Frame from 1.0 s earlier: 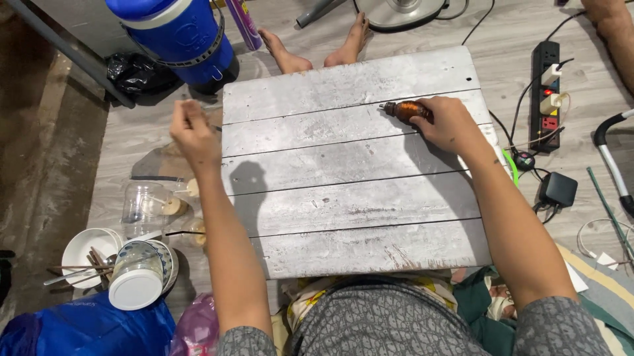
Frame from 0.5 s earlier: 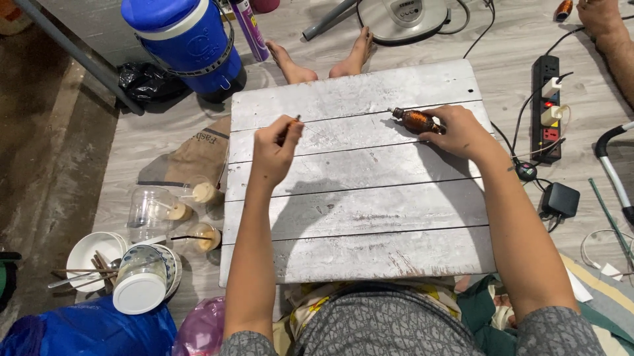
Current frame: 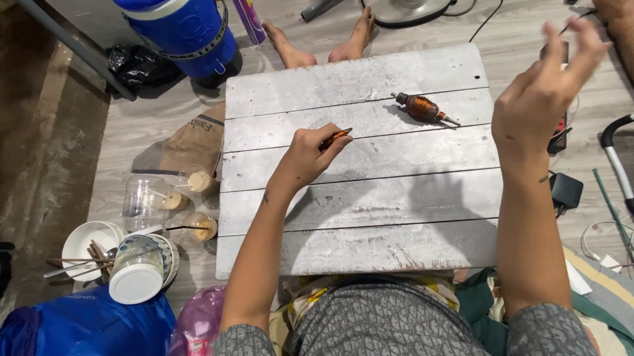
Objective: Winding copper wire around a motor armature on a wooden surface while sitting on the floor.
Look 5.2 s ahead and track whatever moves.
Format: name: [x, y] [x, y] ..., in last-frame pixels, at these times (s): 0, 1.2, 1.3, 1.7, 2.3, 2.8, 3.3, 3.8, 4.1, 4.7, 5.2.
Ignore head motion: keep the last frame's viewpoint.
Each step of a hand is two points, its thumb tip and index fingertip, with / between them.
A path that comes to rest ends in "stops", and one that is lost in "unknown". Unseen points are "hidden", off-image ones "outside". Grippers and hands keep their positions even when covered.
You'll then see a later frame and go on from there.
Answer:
thin metal rod wrapped with copper wire: [335, 137] [341, 148] [338, 139] [352, 181] [346, 191] [350, 198] [349, 215] [343, 208] [333, 173] [346, 195] [336, 172]
left hand: [348, 140]/[345, 140] [343, 151]/[342, 153] [340, 141]/[340, 143] [343, 182]/[346, 184] [344, 191]/[343, 199] [342, 200]/[344, 207] [344, 211]/[345, 221] [338, 206]/[342, 213] [332, 182]/[336, 188] [340, 195]/[347, 200] [334, 175]/[336, 182]
right hand: [540, 70]/[539, 30] [358, 159]/[358, 157] [356, 156]/[356, 155] [364, 166]/[362, 162] [362, 188]/[358, 184] [361, 176]/[359, 170] [355, 178]/[353, 177] [354, 187]/[352, 186] [353, 188]/[351, 190] [356, 182]/[357, 183] [354, 177]/[355, 180]

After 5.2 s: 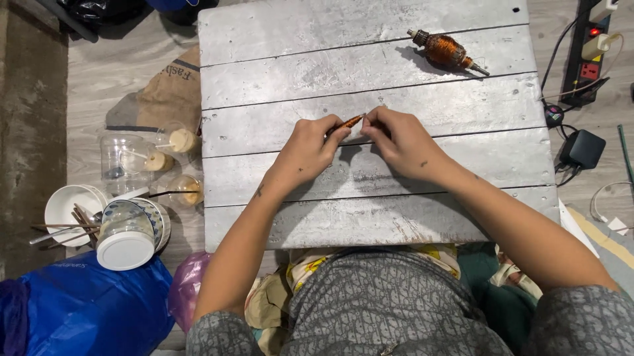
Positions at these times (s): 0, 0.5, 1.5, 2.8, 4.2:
thin metal rod wrapped with copper wire: [345, 125] [357, 155] [338, 88] [368, 89] [345, 52]
left hand: [342, 129]/[344, 136] [352, 157]/[359, 160] [337, 89]/[349, 108] [367, 99]/[371, 106] [342, 54]/[352, 80]
right hand: [366, 131]/[367, 133] [360, 128]/[366, 128] [371, 111]/[364, 108] [385, 89]/[387, 89] [374, 109]/[360, 123]

